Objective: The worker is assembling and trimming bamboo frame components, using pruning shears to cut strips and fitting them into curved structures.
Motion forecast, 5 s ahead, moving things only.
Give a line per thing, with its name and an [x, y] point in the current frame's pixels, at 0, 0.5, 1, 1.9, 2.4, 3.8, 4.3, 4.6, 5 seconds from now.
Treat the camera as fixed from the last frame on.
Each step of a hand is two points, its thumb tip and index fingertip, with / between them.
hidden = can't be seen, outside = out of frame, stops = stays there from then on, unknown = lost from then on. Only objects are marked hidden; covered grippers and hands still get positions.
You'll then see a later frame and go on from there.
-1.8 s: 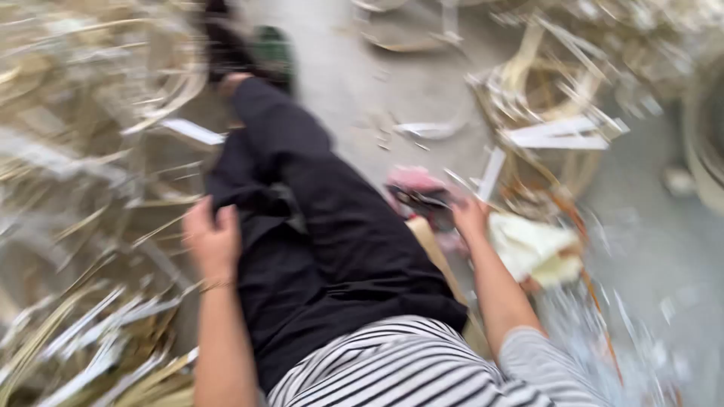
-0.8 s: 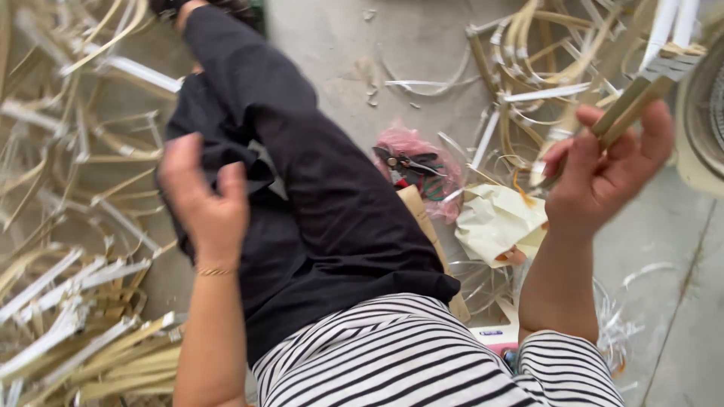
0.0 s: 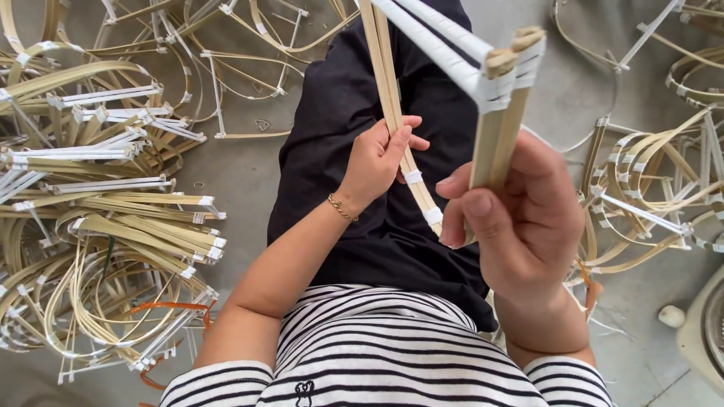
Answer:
U-shaped bamboo frame with white crossbar: [441, 113] [506, 112] [585, 179] [440, 160] [452, 187] [446, 135] [514, 165] [530, 149] [543, 163]
dark gray work glove with red cuff: hidden hidden hidden hidden hidden [484, 205] [546, 232] [498, 171] [519, 153]
left hand: [407, 129]/[419, 123] [398, 145]/[398, 93] [435, 209]/[452, 160] [375, 86]/[365, 43] [396, 102]/[404, 101] [447, 197]/[449, 191] [459, 199]/[472, 176] stops
right hand: [482, 194]/[497, 135] [664, 162]/[653, 121] [623, 154]/[614, 116] [500, 208]/[496, 190] [506, 249]/[509, 226] [460, 216]/[473, 211] [588, 218]/[569, 214] [497, 178]/[506, 165] [511, 158]/[516, 143]

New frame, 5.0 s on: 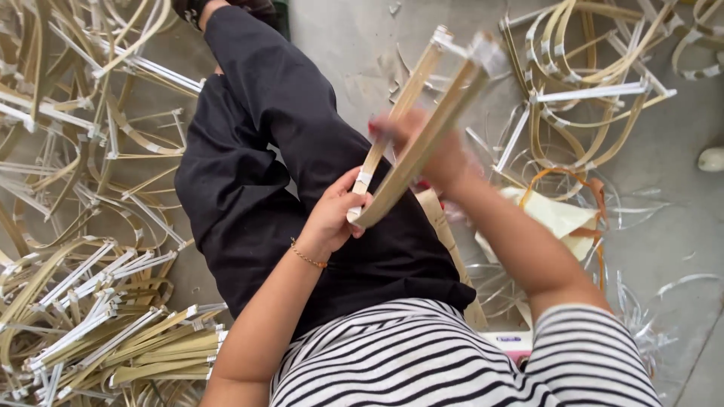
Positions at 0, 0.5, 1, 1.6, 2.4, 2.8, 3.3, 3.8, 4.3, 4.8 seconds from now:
U-shaped bamboo frame with white crossbar: [416, 124] [196, 53] hidden hidden hidden hidden hidden hidden hidden hidden
U-shaped bamboo frame with white crossbar: [577, 68] [577, 68] [577, 68] [460, 123] [345, 175] [373, 121] [443, 132] [402, 95] [306, 175] [303, 180]
dark gray work glove with red cuff: [385, 133] [428, 148] [433, 158] stops
left hand: [368, 199]/[376, 170] [198, 135]/[207, 134] [200, 173]/[190, 161] [321, 171]/[285, 121] [257, 167]/[265, 140] [275, 181]/[264, 159] [282, 220]/[257, 203] [305, 210]/[251, 164] [241, 199]/[243, 166] [255, 201]/[243, 175]
right hand: [384, 141]/[373, 129] [420, 158]/[419, 134] [503, 132]/[518, 120] [542, 119]/[569, 116] [387, 247]/[382, 229] [433, 190]/[420, 144] [492, 133]/[490, 103] [447, 124]/[419, 123] [420, 199]/[398, 181] [294, 179]/[282, 144]

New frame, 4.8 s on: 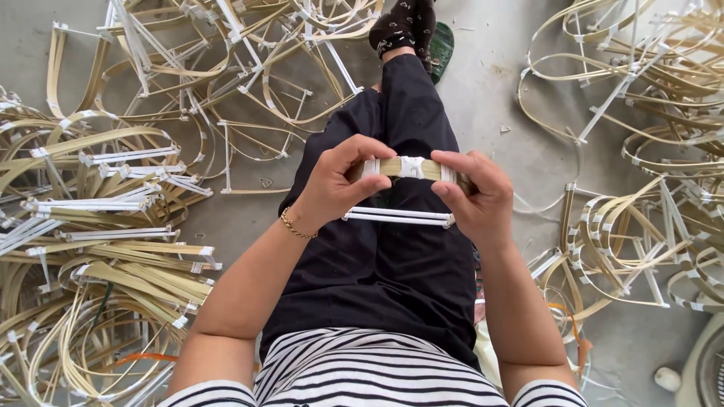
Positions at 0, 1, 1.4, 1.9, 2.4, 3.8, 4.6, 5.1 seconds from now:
U-shaped bamboo frame with white crossbar: [407, 190] [399, 185] [403, 185] [374, 203] [437, 206] [316, 205] [359, 312] [354, 320]
red-handled pruning shears: [482, 241] [482, 241] [482, 241] [482, 241] [482, 241] [468, 239] [491, 243] [439, 242]
left hand: [391, 181]/[390, 158] [378, 182]/[390, 133] [378, 170]/[382, 158] [349, 212]/[350, 194] [390, 261]/[382, 236] [335, 132]/[352, 141] [409, 210]/[424, 198] [404, 211]/[421, 194]
right hand: [430, 184]/[440, 155] [438, 180]/[441, 159] [440, 182]/[442, 158] [421, 192]/[422, 211] [547, 181]/[544, 172] [470, 254]/[485, 238] [485, 280]/[479, 261] [449, 274]/[447, 260]

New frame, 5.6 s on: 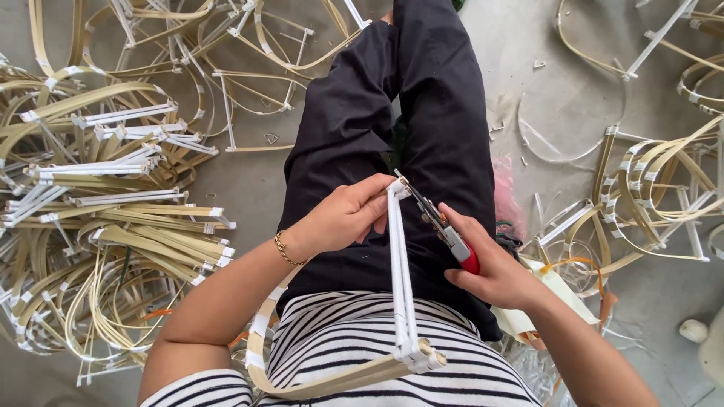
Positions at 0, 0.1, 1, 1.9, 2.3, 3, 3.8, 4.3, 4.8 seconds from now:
U-shaped bamboo frame with white crossbar: [339, 311] [345, 312] [336, 210] [355, 280] [346, 275] [323, 156] [557, 210] [534, 195] [468, 171]
red-handled pruning shears: [443, 230] [443, 230] [468, 175] [517, 183] [472, 185] [506, 185] hidden hidden [493, 173]
left hand: [391, 197]/[405, 190] [390, 199]/[404, 190] [315, 117]/[327, 91] [401, 185]/[405, 189] [401, 188]/[400, 197] [353, 47]/[370, 52] [448, 220]/[473, 161] [414, 199]/[432, 162] [436, 202]/[447, 197]
right hand: [448, 277]/[440, 206] [448, 277]/[439, 206] [438, 219]/[438, 184] [478, 232]/[487, 201] [459, 229]/[465, 197] [493, 198]/[512, 195] [511, 180]/[507, 157] [489, 196]/[485, 169] [541, 194]/[548, 181]

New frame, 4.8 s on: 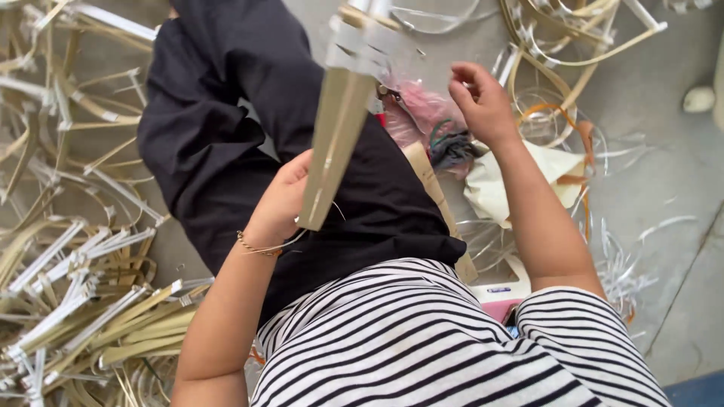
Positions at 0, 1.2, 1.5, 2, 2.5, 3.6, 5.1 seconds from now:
U-shaped bamboo frame with white crossbar: [345, 119] [367, 57] [381, 72] [386, 63] outside hidden hidden
U-shaped bamboo frame with white crossbar: hidden [581, 6] [581, 6] [581, 6] [581, 6] [343, 17] [259, 202]
dark gray work glove with red cuff: [455, 149] [368, 124] [347, 111] [350, 95] [402, 121] hidden hidden
left hand: [331, 169]/[345, 155] [359, 152]/[357, 150] [358, 145]/[364, 141] [357, 154]/[363, 134] [239, 91]/[239, 86] [292, 98]/[305, 75] [198, 157]/[167, 136]
right hand: [451, 86]/[453, 67] [410, 95]/[416, 81] [356, 127]/[382, 98] [355, 118]/[370, 78] [409, 128]/[409, 115] [374, 133]/[369, 118] [342, 162]/[340, 115]

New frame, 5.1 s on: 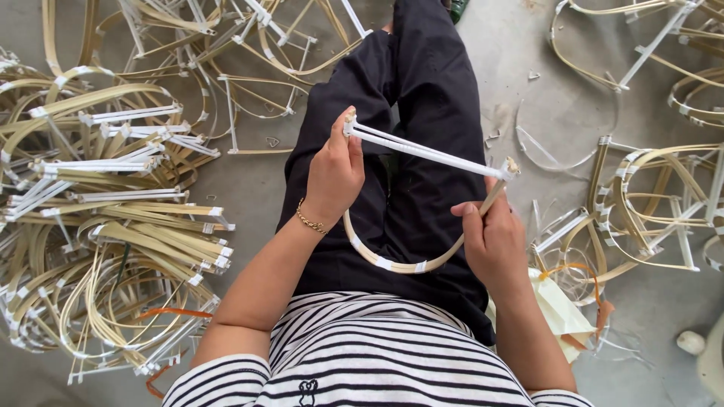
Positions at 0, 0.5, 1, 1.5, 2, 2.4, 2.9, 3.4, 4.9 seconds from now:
U-shaped bamboo frame with white crossbar: [419, 198] [357, 207] [380, 238] [391, 232] [512, 201] [496, 202] [407, 231] [391, 246] [344, 319]
dark gray work glove with red cuff: hidden [497, 212] [497, 212] [497, 212] [497, 212] [486, 202] [517, 249] stops
red-handled pruning shears: [487, 176] [487, 176] [487, 176] [487, 176] [487, 176] [487, 176] [487, 176] [494, 185] [438, 241]
left hand: [357, 135]/[348, 106] [401, 174]/[419, 146] [418, 250]/[419, 246] [432, 263]/[427, 249] [405, 169]/[416, 135] [381, 129]/[396, 106] [342, 137]/[353, 125] [374, 177]/[388, 168] [400, 206]/[411, 204]
right hand: [470, 206]/[486, 172] [556, 216]/[512, 209] [450, 255]/[451, 278] [439, 252]/[448, 267] [521, 185]/[521, 185] [477, 215]/[496, 197] [474, 216]/[478, 208] [496, 199]/[500, 190] [452, 291]/[444, 220]

